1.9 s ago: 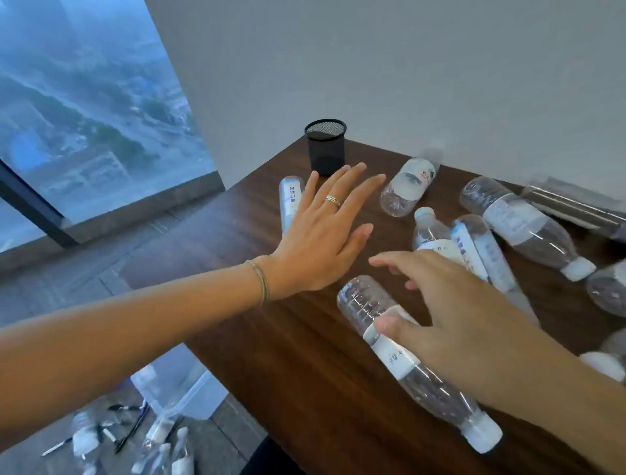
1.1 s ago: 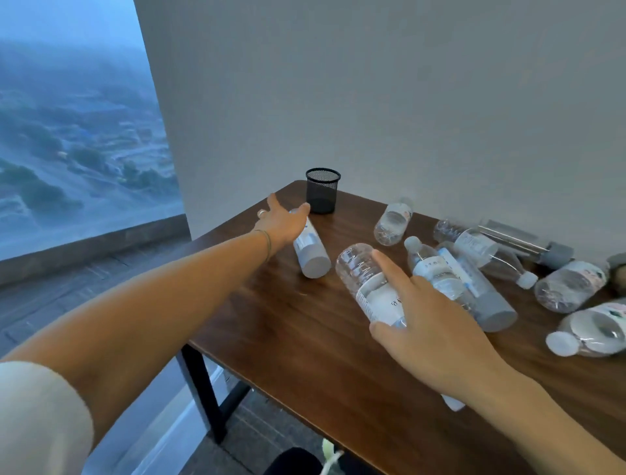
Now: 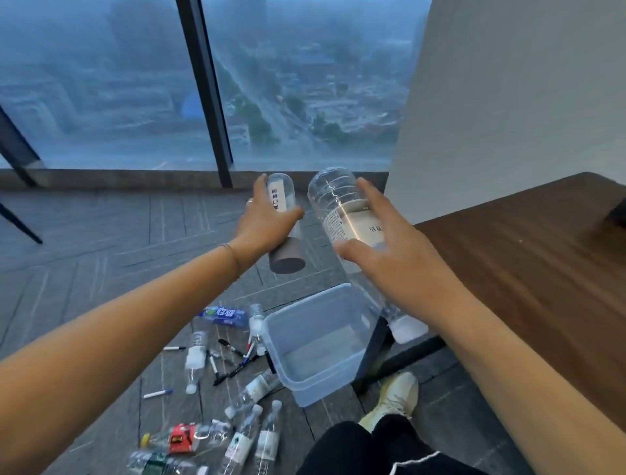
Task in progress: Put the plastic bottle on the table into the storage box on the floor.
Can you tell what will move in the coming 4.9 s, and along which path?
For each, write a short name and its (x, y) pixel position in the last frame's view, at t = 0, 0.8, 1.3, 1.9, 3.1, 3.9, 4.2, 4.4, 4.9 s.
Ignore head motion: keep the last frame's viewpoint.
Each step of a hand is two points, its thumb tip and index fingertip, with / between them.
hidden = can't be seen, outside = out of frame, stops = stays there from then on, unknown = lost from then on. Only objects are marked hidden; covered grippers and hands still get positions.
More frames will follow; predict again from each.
frosted cylindrical bottle with grey cap: (285, 223) (275, 335) (344, 340) stops
clear water bottle with white label: (364, 250) (314, 338) (300, 363) stops
small water bottle with red and white label: outside outside outside outside outside outside outside (613, 175) (265, 240)
clear water bottle with white label: outside outside outside outside outside outside outside outside (332, 265)
left hand: (302, 208)/(268, 175) (290, 315)/(255, 297) (300, 288)/(276, 269) (410, 222)/(392, 176) outside outside outside outside/(570, 174) (284, 248)/(264, 247)
right hand: (343, 238)/(356, 174) (331, 303)/(336, 283) (326, 294)/(330, 271) (432, 245)/(446, 197) outside outside outside outside (334, 263)/(343, 226)

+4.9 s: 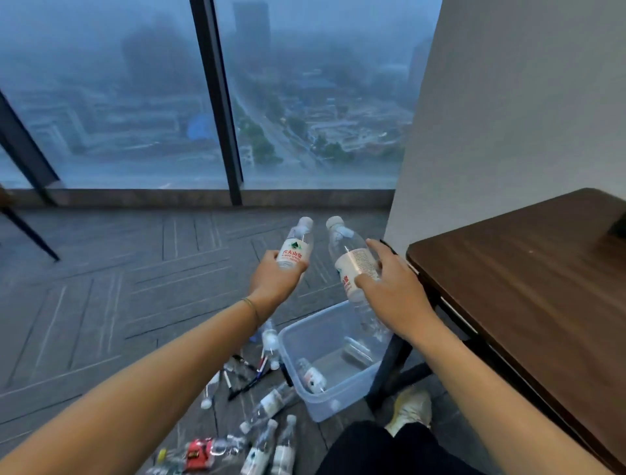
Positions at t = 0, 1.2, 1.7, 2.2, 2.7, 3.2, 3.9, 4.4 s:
small water bottle with red and white label: (293, 252) hidden (346, 366) stops
clear water bottle with white label: (358, 274) (326, 349) stops
left hand: (308, 259)/(289, 259) (324, 326)/(313, 320) (349, 283)/(343, 268) (547, 239)/(542, 209) outside outside unknown
right hand: (360, 272)/(367, 238) (362, 314)/(366, 290) (357, 277)/(364, 242) (613, 245)/outside outside outside unknown

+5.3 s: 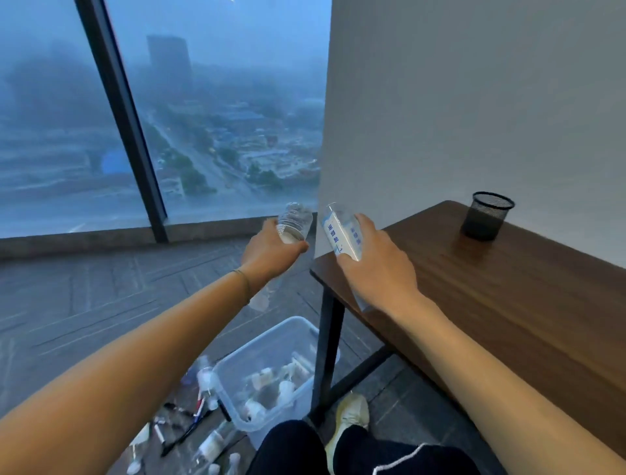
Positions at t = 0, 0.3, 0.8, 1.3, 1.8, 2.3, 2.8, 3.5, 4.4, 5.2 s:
frosted bottle with blue and white label: (349, 250) (272, 293) (262, 356) hidden hidden hidden hidden hidden hidden hidden
water bottle with red and white label: (283, 245) (214, 312) (224, 355) (278, 383) (278, 383) (278, 383) hidden hidden hidden hidden
bottle with brown label and black cap: outside outside outside outside outside outside outside outside outside (522, 217)
left hand: (308, 243)/(286, 224) (232, 299)/(213, 291) (242, 333)/(225, 329) (269, 314)/(251, 308) (265, 290)/(255, 278) (341, 243)/(334, 221) outside outside outside (533, 210)/(491, 199)
right hand: (341, 250)/(357, 211) (263, 294)/(276, 266) (275, 319)/(285, 302) (287, 306)/(294, 289) (275, 282)/(284, 260) (351, 244)/(362, 208) outside outside unknown

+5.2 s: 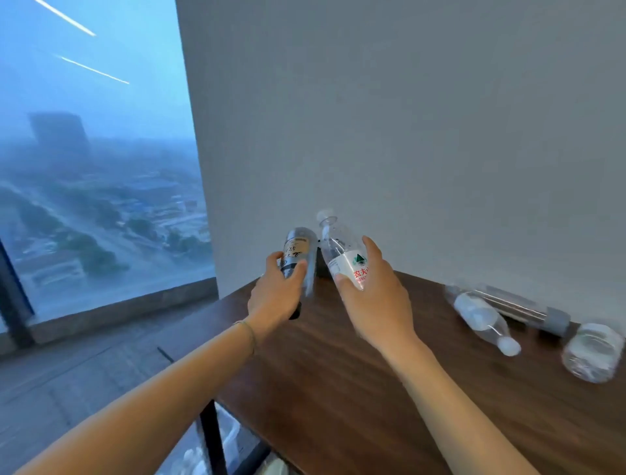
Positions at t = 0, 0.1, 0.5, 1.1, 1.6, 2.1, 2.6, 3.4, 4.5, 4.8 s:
water bottle with red and white label: (349, 264) (266, 269) (52, 332) (107, 429) hidden hidden hidden hidden hidden hidden
bottle with brown label and black cap: (297, 264) (246, 267) (97, 348) (79, 463) (148, 460) outside stops
clear water bottle with white label: (480, 316) (480, 316) (480, 316) (480, 316) (480, 316) (480, 316) (480, 316) (474, 302) outside (559, 303)
small water bottle with red and white label: (594, 350) (594, 350) (594, 350) (594, 350) (594, 350) (594, 350) (594, 350) (594, 350) outside (508, 270)
left hand: (304, 258)/(287, 252) (247, 262)/(234, 257) (80, 342)/(66, 343) (64, 442)/(50, 450) (115, 411)/(98, 415) (104, 360)/(102, 348) (251, 271)/(250, 255) (417, 285)/(417, 269) outside/(619, 316) (517, 294)/(492, 258)
right hand: (340, 270)/(365, 232) (279, 273)/(304, 234) (94, 328)/(123, 288) (129, 412)/(151, 390) (145, 384)/(160, 366) (111, 347)/(127, 322) (257, 265)/(268, 240) (466, 309)/(479, 292) outside (562, 293)/(602, 260)

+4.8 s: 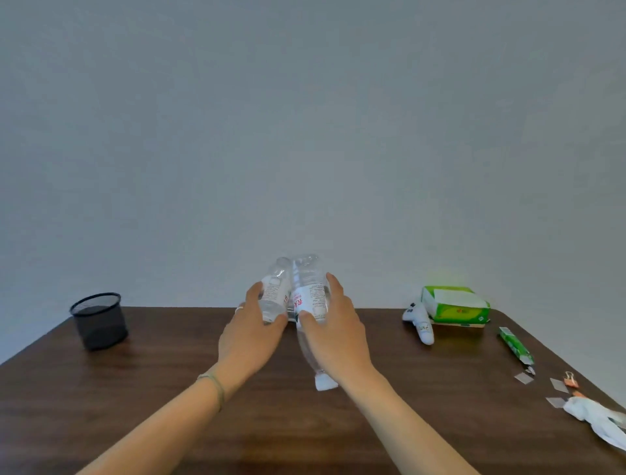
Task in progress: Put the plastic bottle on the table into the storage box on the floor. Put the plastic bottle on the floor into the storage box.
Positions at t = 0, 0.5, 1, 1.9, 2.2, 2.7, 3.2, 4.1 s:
clear water bottle with white label: (312, 311) outside outside outside stops
small water bottle with red and white label: (275, 291) outside hidden outside outside hidden hidden hidden
left hand: (283, 313)/(262, 282) outside unknown
right hand: (305, 307)/(328, 268) outside outside outside outside outside (27, 375)/(32, 351) (301, 323)/(297, 296)

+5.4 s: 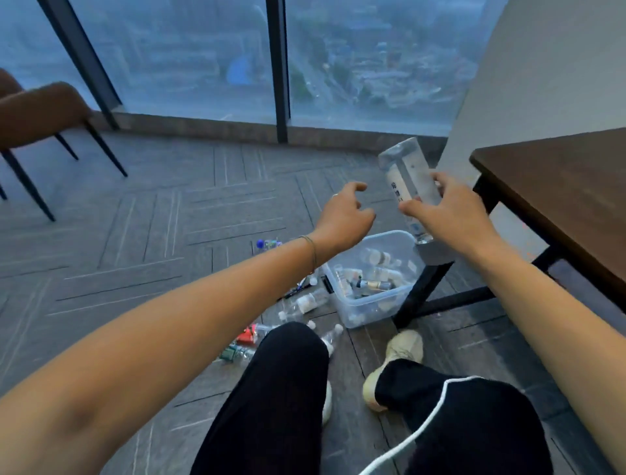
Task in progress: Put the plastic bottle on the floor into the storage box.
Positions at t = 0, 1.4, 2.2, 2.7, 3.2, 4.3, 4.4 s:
clear cylindrical bottle with grey cap: (416, 199) (367, 259) (354, 278) stops
clear water bottle with white label: (331, 341) (320, 316) (377, 259) hidden hidden hidden hidden
water bottle with red and white label: (317, 301) (317, 301) (317, 301) (317, 301) (278, 321) (369, 236) (370, 236)
clear bottle with green label: (233, 353) (233, 353) (233, 353) (233, 353) (236, 348) (296, 282) (326, 271)
left hand: (368, 213)/(365, 190) (325, 325)/(316, 316) (342, 260)/(336, 257) (253, 326)/(253, 324) (235, 344)/(239, 334) (314, 270)/(303, 263) (340, 254)/(327, 253)
right hand: (399, 203)/(413, 179) (353, 252)/(366, 243) (376, 251)/(372, 244) (292, 328)/(281, 324) (290, 353)/(279, 341) (375, 240)/(389, 220) (386, 240)/(397, 221)

